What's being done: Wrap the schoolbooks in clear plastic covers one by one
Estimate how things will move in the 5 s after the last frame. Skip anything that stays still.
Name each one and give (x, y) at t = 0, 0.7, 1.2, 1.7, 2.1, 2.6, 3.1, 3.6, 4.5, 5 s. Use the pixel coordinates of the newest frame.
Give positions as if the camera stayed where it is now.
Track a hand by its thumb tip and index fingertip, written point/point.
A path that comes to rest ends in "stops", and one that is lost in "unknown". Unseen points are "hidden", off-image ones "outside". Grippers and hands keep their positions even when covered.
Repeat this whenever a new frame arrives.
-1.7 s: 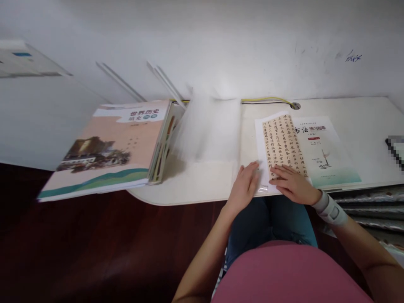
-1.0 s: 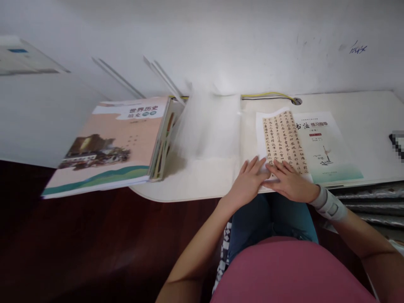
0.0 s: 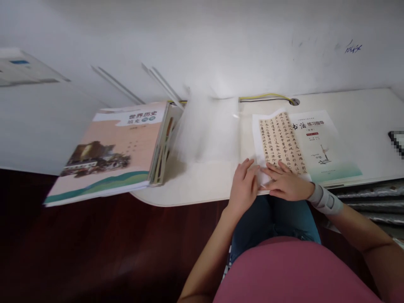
left hand: (253, 178)/(261, 167) (286, 169)/(280, 156) (274, 164)/(272, 154) (275, 162)/(270, 153) (268, 163)/(268, 154) (285, 169)/(278, 159) (274, 169)/(267, 160) (302, 167)/(292, 149) (289, 172)/(277, 155) (285, 168)/(272, 155)
right hand: (270, 193)/(260, 189) (304, 156)/(303, 146) unknown

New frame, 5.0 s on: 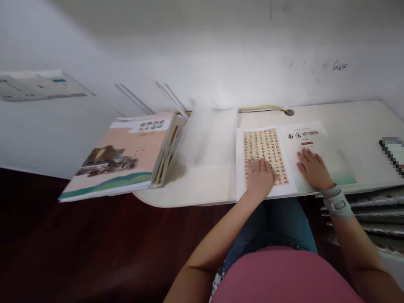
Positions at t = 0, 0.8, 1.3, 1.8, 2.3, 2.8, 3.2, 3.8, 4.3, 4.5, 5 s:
white and green calligraphy book: (289, 159) (282, 159) (285, 158) (282, 162) (285, 162) (284, 158) (285, 161) (283, 164) (283, 158) (282, 158) (287, 162)
clear plastic book cover: (289, 159) (267, 165) (284, 158) (282, 162) (285, 162) (284, 158) (285, 161) (283, 164) (283, 158) (282, 158) (287, 162)
left hand: (279, 174)/(267, 160) (232, 161)/(222, 139) (285, 158)/(279, 138) (254, 132)/(249, 136) (253, 131)/(252, 130) (269, 134)/(265, 126) (283, 146)/(274, 136) (264, 141)/(257, 134) (279, 150)/(277, 135) (276, 147)/(275, 136) (263, 143)/(257, 136)
right hand: (299, 164)/(298, 153) (282, 193)/(278, 174) (324, 172)/(324, 160) (319, 140)/(318, 136) (313, 135)/(308, 130) (310, 131)/(304, 127) (307, 127)/(304, 121) (299, 138)/(302, 130) (269, 140)/(268, 134) (271, 145)/(272, 135) (299, 142)/(297, 134)

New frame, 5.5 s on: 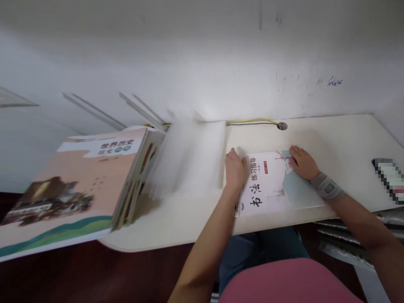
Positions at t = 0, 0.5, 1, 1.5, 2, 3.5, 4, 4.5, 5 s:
white and green calligraphy book: (278, 181) (277, 182) (278, 180) (274, 181) (274, 180) (333, 135) (335, 138) stops
clear plastic book cover: (278, 181) (277, 182) (278, 180) (274, 181) (274, 180) (333, 135) (335, 138) stops
clear plastic book cover: hidden hidden hidden hidden hidden hidden (193, 158) (189, 163) (226, 142)
left hand: (243, 158)/(234, 149) (239, 154)/(231, 139) (237, 158)/(241, 154) (238, 156)/(237, 154) (239, 159)/(244, 155) (326, 151)/(316, 138) (243, 150)/(237, 136) (210, 167)/(212, 170) (165, 202)/(178, 197)
right hand: (290, 159)/(288, 150) (292, 157)/(289, 148) (305, 151)/(302, 147) (299, 147)/(300, 147) (303, 146)/(300, 147) (295, 195)/(289, 190) (297, 196)/(292, 190) (279, 203)/(276, 190) (319, 191)/(317, 179)

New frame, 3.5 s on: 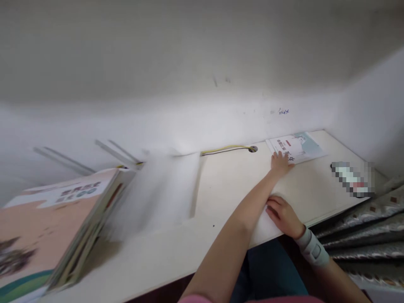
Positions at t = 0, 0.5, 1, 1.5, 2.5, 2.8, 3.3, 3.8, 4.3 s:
clear plastic book cover: hidden (164, 191) (158, 197) (182, 166) (230, 214) stops
pink history book: (44, 231) (44, 231) (44, 231) (44, 231) (44, 231) (22, 251) (20, 253) outside (154, 164)
left hand: (294, 163)/(286, 153) (215, 176)/(210, 164) (181, 197)/(184, 201) (115, 230)/(132, 225) (124, 241)/(125, 229) (66, 261)/(68, 250) (57, 259)/(70, 252) outside (61, 247)/(72, 213)
right hand: (268, 210)/(263, 206) (271, 211)/(267, 206) (252, 221)/(249, 208) (281, 198)/(275, 187) (298, 209)/(296, 197) (294, 201)/(294, 192) (294, 202)/(294, 194) (289, 209)/(286, 194) (287, 207)/(286, 194)

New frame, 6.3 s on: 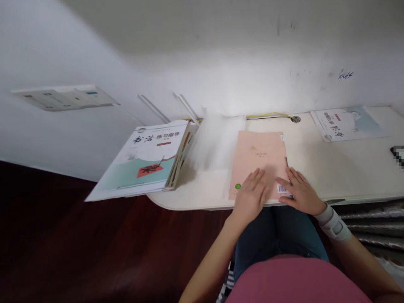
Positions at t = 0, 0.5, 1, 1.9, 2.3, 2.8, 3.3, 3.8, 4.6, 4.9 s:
pink history book: (260, 165) (250, 164) (250, 165) (260, 162) (270, 163) (271, 165) (273, 164) (274, 165) (271, 163) (269, 164)
left hand: (262, 188)/(266, 172) (258, 182)/(247, 168) (239, 179)/(226, 170) (275, 187)/(269, 164) (312, 194)/(307, 173) (308, 191)/(305, 174) (312, 191)/(311, 175) (311, 193)/(313, 180) (301, 147)/(298, 139) (299, 141)/(298, 134)
right hand: (280, 199)/(276, 179) (281, 196)/(277, 177) (281, 196)/(278, 177) (281, 183)/(273, 178) (311, 180)/(307, 169) (311, 195)/(314, 177) (314, 194)/(317, 173) (311, 197)/(313, 176) stops

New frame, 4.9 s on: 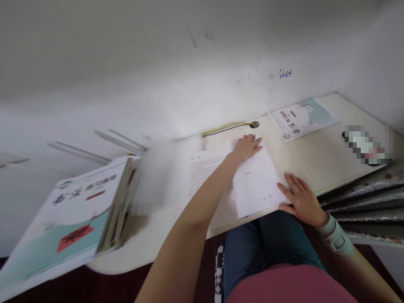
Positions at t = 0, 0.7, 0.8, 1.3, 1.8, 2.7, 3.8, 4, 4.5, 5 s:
left hand: (262, 147)/(261, 139) (272, 195)/(264, 173) (273, 199)/(264, 176) (276, 197)/(268, 175) unknown
right hand: (279, 207)/(278, 185) (280, 206)/(278, 186) (283, 199)/(281, 182) (293, 180)/(291, 166) stops

